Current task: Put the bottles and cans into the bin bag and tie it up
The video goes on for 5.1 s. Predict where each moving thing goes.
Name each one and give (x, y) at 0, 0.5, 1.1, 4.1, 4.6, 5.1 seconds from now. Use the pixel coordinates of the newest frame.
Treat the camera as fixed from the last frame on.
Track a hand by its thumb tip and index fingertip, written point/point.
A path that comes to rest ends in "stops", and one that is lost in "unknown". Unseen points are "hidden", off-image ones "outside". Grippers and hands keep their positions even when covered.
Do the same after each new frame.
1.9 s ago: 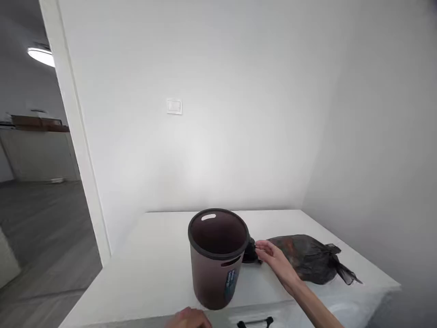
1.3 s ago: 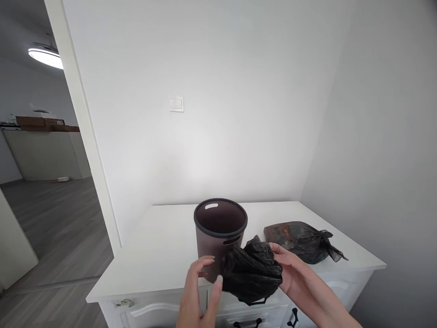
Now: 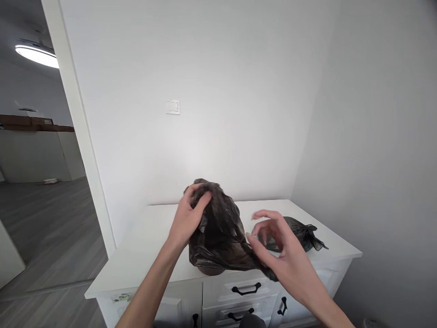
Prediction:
black bin liner: (217, 232) (227, 243) (214, 246) (195, 225) (205, 219) (215, 221)
left hand: (209, 188)/(209, 188) (223, 196)/(214, 180) (214, 223)/(203, 231) (195, 190)/(192, 192) (208, 192)/(208, 184) (196, 195)/(199, 203)
right hand: (252, 236)/(255, 220) (250, 223)/(249, 211) (242, 232)/(241, 211) (202, 221)/(198, 213) (220, 208)/(216, 205) (239, 206)/(239, 220)

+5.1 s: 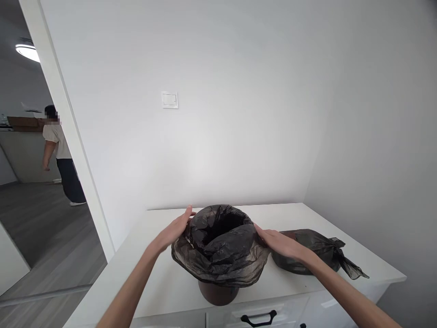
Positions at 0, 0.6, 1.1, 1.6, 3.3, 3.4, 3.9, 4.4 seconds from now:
brown plastic waste bin: (219, 278) (219, 278) (219, 278) (219, 278) hidden (270, 217) (274, 222) (274, 222)
black bin liner: (220, 244) (219, 254) (215, 256) (216, 256) hidden (272, 198) (278, 204) (278, 204)
translucent black rubbish bag: (311, 251) (311, 251) (311, 251) (311, 251) (311, 251) (311, 251) (299, 256) (232, 259)
left hand: (195, 208)/(200, 216) (190, 290)/(180, 257) unknown
right hand: (250, 225)/(250, 241) (259, 301)/(251, 301) (253, 270)/(242, 256) (247, 267)/(237, 256) unknown

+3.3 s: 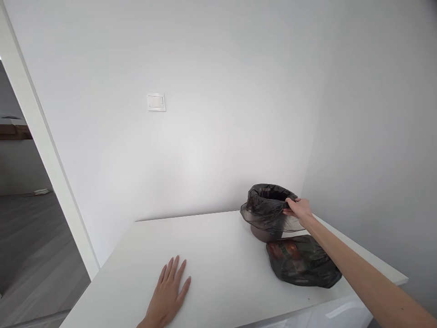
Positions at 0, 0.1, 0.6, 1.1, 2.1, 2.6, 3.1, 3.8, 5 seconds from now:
black bin liner: hidden (269, 204) (276, 209) stops
translucent black rubbish bag: (302, 261) (302, 261) (304, 271) (228, 281) (220, 277) (218, 282) (218, 282) (215, 283) (211, 299)
left hand: (188, 283)/(187, 261) (188, 283)/(187, 261) (187, 297)/(187, 273) (172, 307)/(175, 283) (166, 309)/(169, 285) (166, 309)/(169, 285) (166, 310)/(169, 286) (228, 289)/(233, 280) outside

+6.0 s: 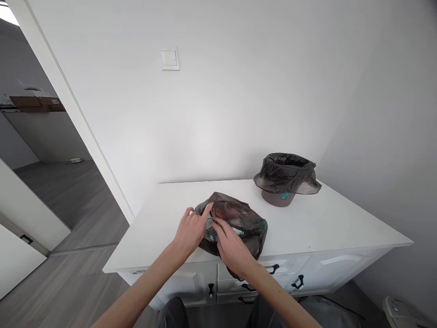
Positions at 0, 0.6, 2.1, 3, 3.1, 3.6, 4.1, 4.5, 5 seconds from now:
translucent black rubbish bag: (232, 226) (231, 230) (217, 239) (216, 237) (216, 237) (217, 235) (220, 233) (215, 236) (218, 229)
clear bottle with teal cap: (227, 229) (232, 227) (148, 206) (145, 211) stops
clear bottle with teal cap: hidden hidden (197, 254) (197, 254) (197, 254) (196, 252) (208, 248) (217, 236) (175, 253)
left hand: (197, 222)/(210, 204) (207, 231)/(226, 212) (160, 209)/(149, 204) (186, 250)/(185, 247) (185, 246)/(185, 247) (180, 242)/(182, 243) (182, 235)/(183, 236) (176, 231)/(175, 228) (185, 266)/(184, 240)
right hand: (224, 242)/(209, 226) (253, 233)/(244, 217) (235, 242)/(218, 235) (206, 255)/(198, 247) (206, 258)/(200, 252) (195, 254)/(191, 250) (209, 252)/(204, 250) (226, 251)/(222, 250) (208, 271)/(201, 243)

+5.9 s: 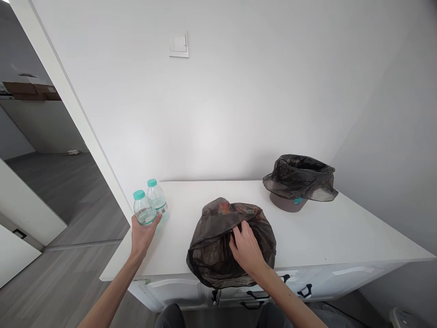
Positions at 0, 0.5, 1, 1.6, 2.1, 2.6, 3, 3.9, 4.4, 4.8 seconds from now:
translucent black rubbish bag: (231, 242) (233, 244) (242, 246) (237, 254) (233, 253) (235, 247) (244, 241) (242, 252) stops
orange soda can: hidden hidden (252, 266) (160, 261) (130, 240) (140, 234) stops
orange soda can: hidden hidden hidden (244, 224) (244, 224) (246, 225) (247, 226) (175, 251) (120, 264) (128, 257)
left hand: (162, 213)/(147, 210) (158, 240)/(132, 227) (229, 288)/(240, 270) (174, 270)/(161, 248) (148, 239)/(126, 237) unknown
right hand: (234, 237)/(229, 222) (229, 226)/(230, 212) (250, 268)/(257, 237) (239, 316)/(228, 304) (224, 311)/(208, 297) (243, 240)/(237, 231) (249, 229)/(249, 220) (256, 248)/(256, 230) (257, 246)/(256, 232) (276, 234)/(281, 221)

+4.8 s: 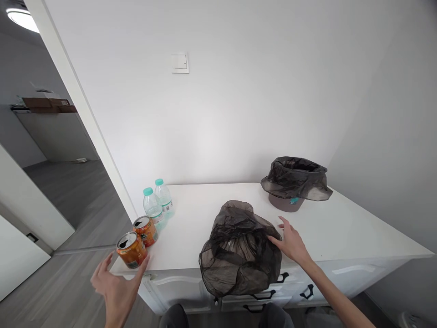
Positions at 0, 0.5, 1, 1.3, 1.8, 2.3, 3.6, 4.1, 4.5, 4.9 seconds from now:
translucent black rubbish bag: (240, 250) (240, 252) (209, 283) (207, 264) (220, 243) (224, 248) (238, 244) (229, 236) (232, 243) (234, 258)
right hand: (272, 232)/(277, 219) (247, 319)/(237, 282) unknown

